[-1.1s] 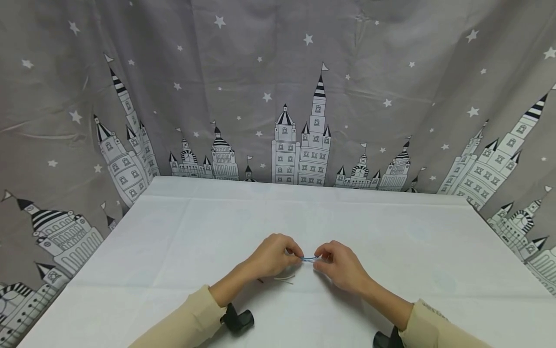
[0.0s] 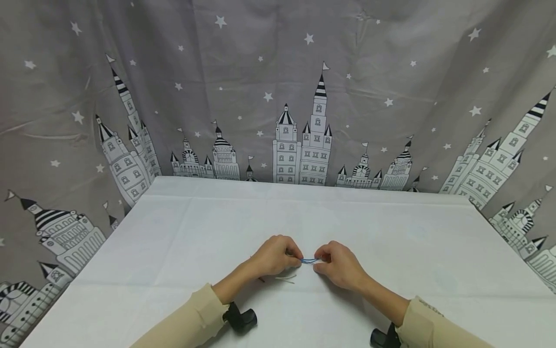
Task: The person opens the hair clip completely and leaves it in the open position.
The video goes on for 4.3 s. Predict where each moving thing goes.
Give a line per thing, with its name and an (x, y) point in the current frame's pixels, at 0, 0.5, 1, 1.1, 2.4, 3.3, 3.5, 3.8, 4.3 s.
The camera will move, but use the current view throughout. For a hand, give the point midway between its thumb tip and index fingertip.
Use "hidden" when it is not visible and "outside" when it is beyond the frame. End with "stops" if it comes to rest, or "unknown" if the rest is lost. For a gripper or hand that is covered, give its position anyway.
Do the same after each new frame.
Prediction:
left hand: (291, 261) (291, 261) (294, 259) (295, 257) (344, 278) (343, 281) (343, 282) (340, 284) (341, 287)
right hand: (305, 264) (304, 262) (306, 261) (307, 261) (350, 282) (353, 288) stops

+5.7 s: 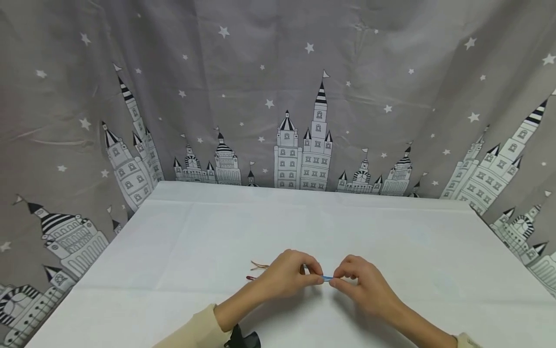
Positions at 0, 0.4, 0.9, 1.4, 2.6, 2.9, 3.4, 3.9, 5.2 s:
light blue snap hair clip: (328, 278) (318, 277) (315, 276) (315, 276) (315, 275) (314, 275) (313, 279) stops
left hand: (312, 280) (302, 280) (300, 277) (301, 278) (301, 276) (300, 276) (297, 281) stops
right hand: (319, 282) (309, 278) (307, 279) (307, 278) (309, 279) stops

